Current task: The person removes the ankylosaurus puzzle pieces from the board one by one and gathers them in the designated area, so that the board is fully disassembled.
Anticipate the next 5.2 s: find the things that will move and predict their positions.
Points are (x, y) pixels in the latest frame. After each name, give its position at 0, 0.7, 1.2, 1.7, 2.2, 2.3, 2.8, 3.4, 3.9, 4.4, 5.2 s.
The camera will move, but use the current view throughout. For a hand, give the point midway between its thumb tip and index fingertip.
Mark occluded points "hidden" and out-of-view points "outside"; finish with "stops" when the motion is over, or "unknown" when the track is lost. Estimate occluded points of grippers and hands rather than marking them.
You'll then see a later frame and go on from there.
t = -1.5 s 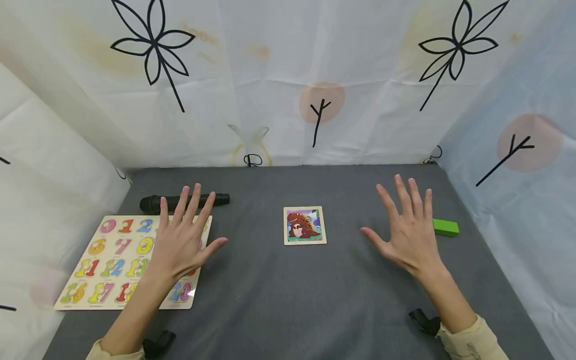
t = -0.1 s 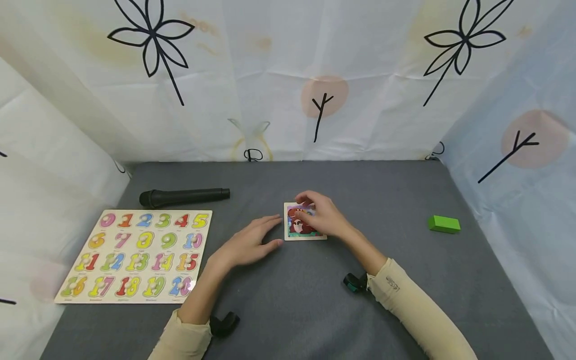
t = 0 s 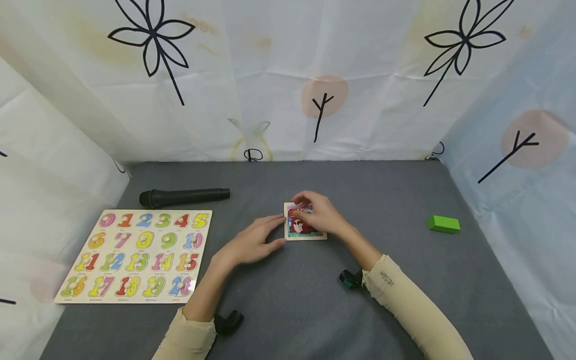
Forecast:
pink and red corner puzzle piece: (292, 211) (293, 211) (293, 210) (294, 210) (294, 210) (294, 210) (294, 209) (295, 208) (304, 206) (328, 204) (339, 201)
right hand: (292, 207) (290, 212) (291, 213) (292, 212) (291, 211) (290, 211) (288, 211) (292, 209) (303, 206) (326, 202) (338, 200)

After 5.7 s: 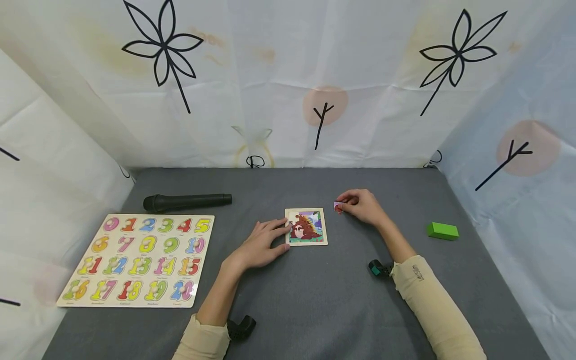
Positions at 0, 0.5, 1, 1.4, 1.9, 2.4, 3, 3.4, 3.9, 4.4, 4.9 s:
purple and red edge puzzle piece: (306, 216) (306, 216) (306, 216) (306, 216) (305, 215) (306, 214) (306, 213) (305, 213) (306, 214) (310, 213) (326, 207)
right hand: (338, 205) (333, 205) (314, 213) (301, 217) (297, 218) (298, 218) (299, 218) (298, 216) (300, 215) (304, 211) (322, 207)

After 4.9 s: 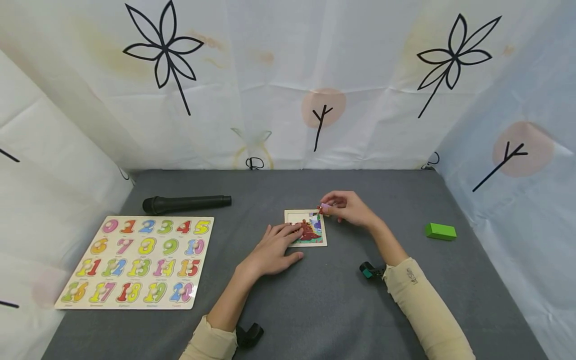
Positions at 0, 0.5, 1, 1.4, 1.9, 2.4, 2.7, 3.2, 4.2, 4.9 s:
purple and red edge puzzle piece: (325, 208) (349, 206) stops
right hand: (321, 208) (345, 205) (349, 206) (348, 206) (348, 206) (336, 206) (322, 212) (307, 217) (309, 221) (310, 222)

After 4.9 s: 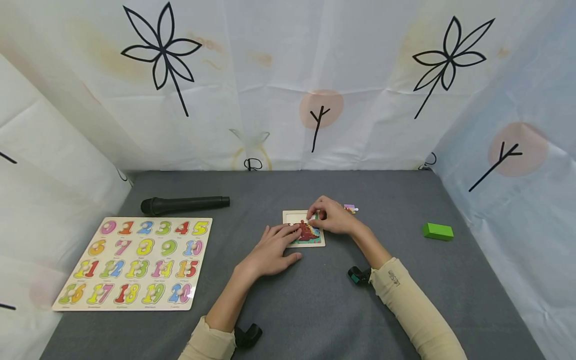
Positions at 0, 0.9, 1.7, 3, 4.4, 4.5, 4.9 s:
purple and white corner puzzle piece: (313, 217) (314, 215) (338, 211) (361, 209) hidden hidden hidden
right hand: (308, 223) (310, 216) (337, 207) (361, 206) (350, 207) (346, 208) (329, 212)

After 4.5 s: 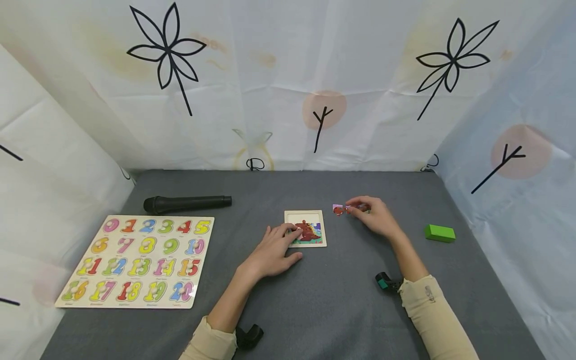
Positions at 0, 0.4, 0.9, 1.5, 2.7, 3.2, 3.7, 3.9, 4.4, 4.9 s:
blue and red edge puzzle piece: (293, 226) (293, 226) (293, 226) (293, 227) (294, 228) (298, 226) (319, 221) (328, 220) (338, 221) (338, 221)
right hand: (348, 209) (331, 213) (306, 219) (289, 225) (290, 228) (294, 225) (315, 220) (324, 219) (334, 219) (334, 219)

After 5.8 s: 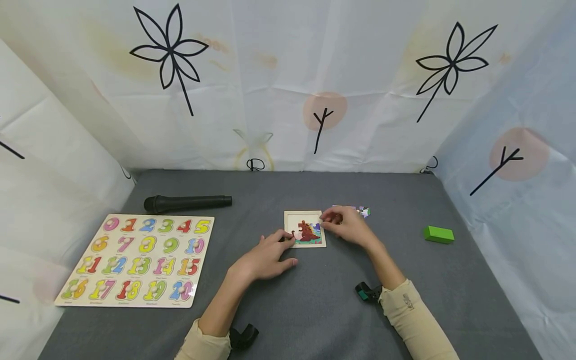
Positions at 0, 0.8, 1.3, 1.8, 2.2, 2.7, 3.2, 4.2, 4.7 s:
reddish-brown puzzle piece: (305, 229) (304, 227) (304, 227) (304, 227) (305, 227) (305, 225) (308, 224) (347, 216) (352, 220)
right hand: (320, 224) (300, 228) (301, 229) (301, 228) (302, 227) (301, 226) (303, 225) (346, 211) (351, 216)

